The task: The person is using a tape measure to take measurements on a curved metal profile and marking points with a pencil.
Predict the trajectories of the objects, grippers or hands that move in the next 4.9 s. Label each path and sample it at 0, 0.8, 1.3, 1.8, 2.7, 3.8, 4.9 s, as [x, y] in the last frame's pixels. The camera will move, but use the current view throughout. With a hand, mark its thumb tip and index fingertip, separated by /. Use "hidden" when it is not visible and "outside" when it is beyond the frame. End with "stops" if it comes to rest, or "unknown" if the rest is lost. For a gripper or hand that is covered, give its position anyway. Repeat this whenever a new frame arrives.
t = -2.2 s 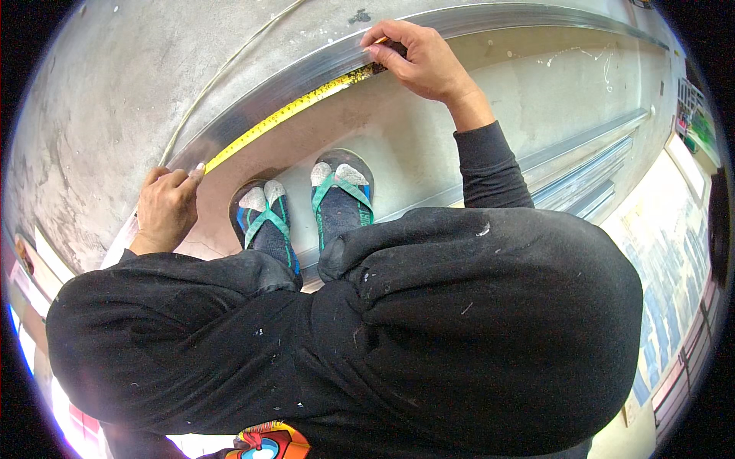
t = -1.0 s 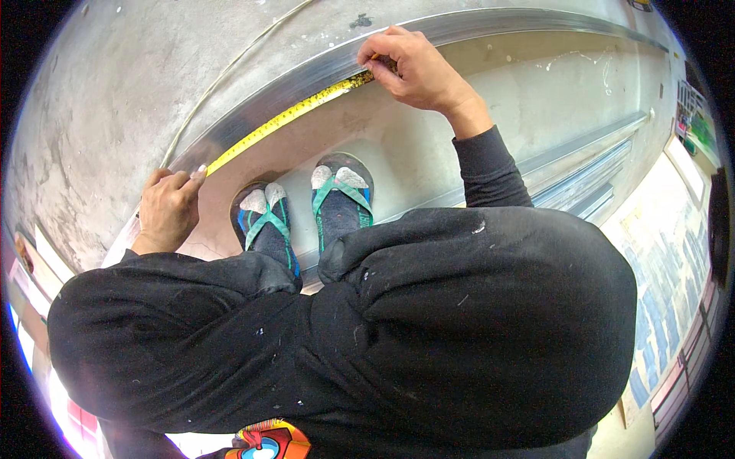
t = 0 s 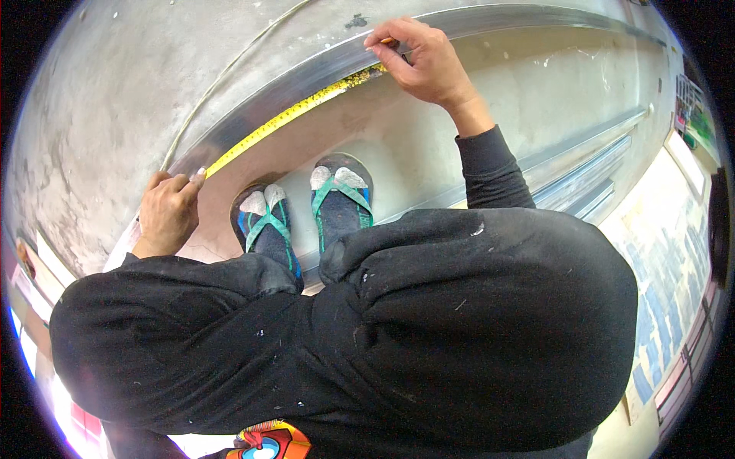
short pencil: [388, 42] [382, 60] [384, 58] [383, 58] [391, 53] [389, 55] [398, 48]
right hand: [380, 43]/[374, 39] [373, 66]/[369, 60] [374, 66]/[369, 60] [372, 66]/[369, 61] [381, 60]/[378, 54] [379, 61]/[374, 56] [386, 55]/[385, 50]

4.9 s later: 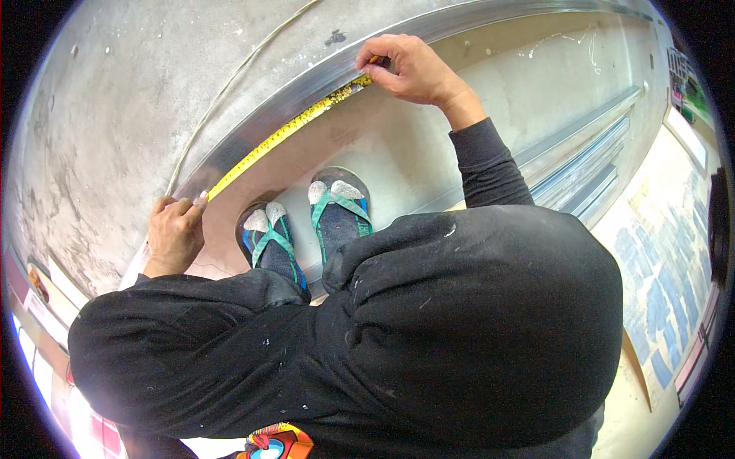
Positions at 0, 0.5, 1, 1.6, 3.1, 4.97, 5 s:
short pencil: [377, 60] [375, 61] [374, 62] [395, 43] [373, 61] [383, 55] [383, 55]
right hand: [366, 68]/[365, 63] [364, 71]/[360, 67] [363, 71]/[360, 67] [382, 48]/[376, 45] [360, 68]/[357, 63] [371, 64]/[367, 60] [371, 65]/[367, 60]

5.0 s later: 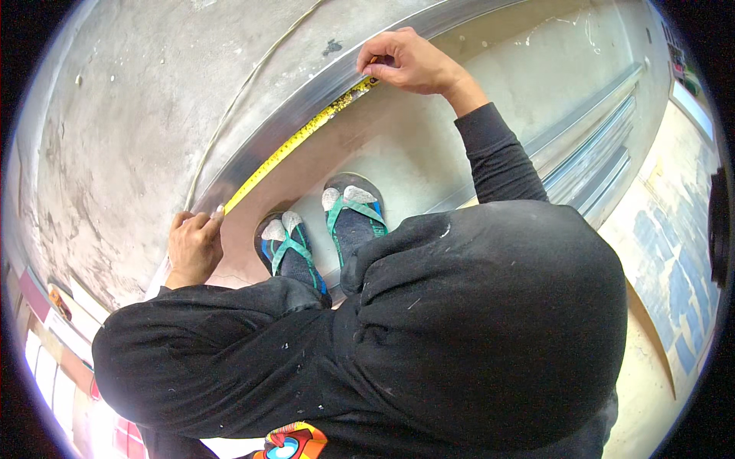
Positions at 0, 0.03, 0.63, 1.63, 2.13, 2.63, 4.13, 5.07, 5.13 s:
yellow and black tape measure: [291, 143] [291, 143] [290, 144] [291, 143] [294, 140] [295, 141] [291, 143] [299, 172] [299, 175]
short pencil: [379, 60] [379, 60] [376, 59] [381, 60] [390, 51] [386, 55] [426, 40] [398, 58] [396, 64]
right hand: [369, 70]/[365, 66] [369, 70]/[365, 66] [360, 67]/[357, 64] [372, 68]/[368, 64] [380, 61]/[377, 57] [376, 64]/[374, 61] [411, 39]/[411, 35] [388, 62]/[383, 52] [388, 66]/[382, 57]

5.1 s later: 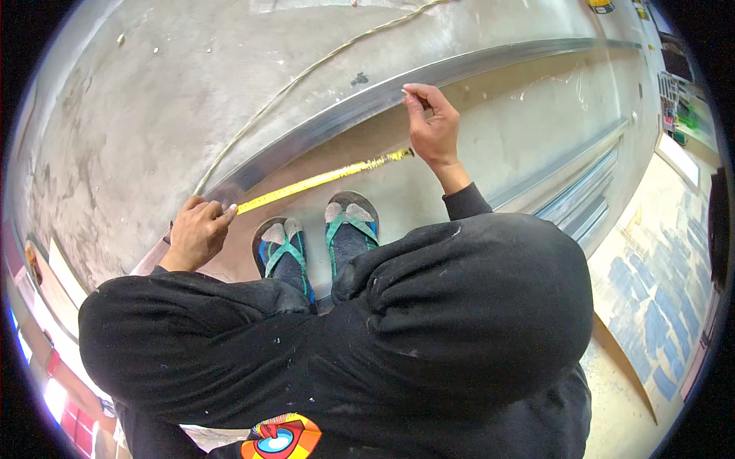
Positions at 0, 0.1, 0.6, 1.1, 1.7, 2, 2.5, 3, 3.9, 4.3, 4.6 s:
yellow and black tape measure: [310, 182] [310, 185] [259, 205] [204, 222] [167, 189] [183, 171] [160, 128] [156, 147] stops
long metal profile: [345, 114] [345, 114] [345, 114] [345, 114] [345, 114] [345, 114] [345, 114] [365, 118] [341, 153] [332, 162] [338, 167]
short pencil: [415, 98] [413, 102] [370, 157] hidden hidden hidden hidden hidden hidden hidden hidden
left hand: [222, 221]/[233, 209] [223, 220]/[232, 210] [216, 226]/[210, 208] [219, 234]/[202, 190] [158, 172]/[167, 173] [177, 151]/[186, 148] [168, 138]/[165, 119] [205, 194]/[184, 163] [231, 216]/[223, 201] [226, 222]/[218, 206] [231, 235]/[220, 218]
right hand: [406, 100]/[404, 91] [405, 103]/[402, 94] [367, 156]/[360, 149] [338, 180]/[333, 177] [396, 214]/[385, 213] [401, 183]/[387, 178] [376, 152]/[371, 151] [443, 72]/[469, 93] [479, 64]/[475, 69] [492, 60]/[488, 65] [505, 62]/[501, 69]

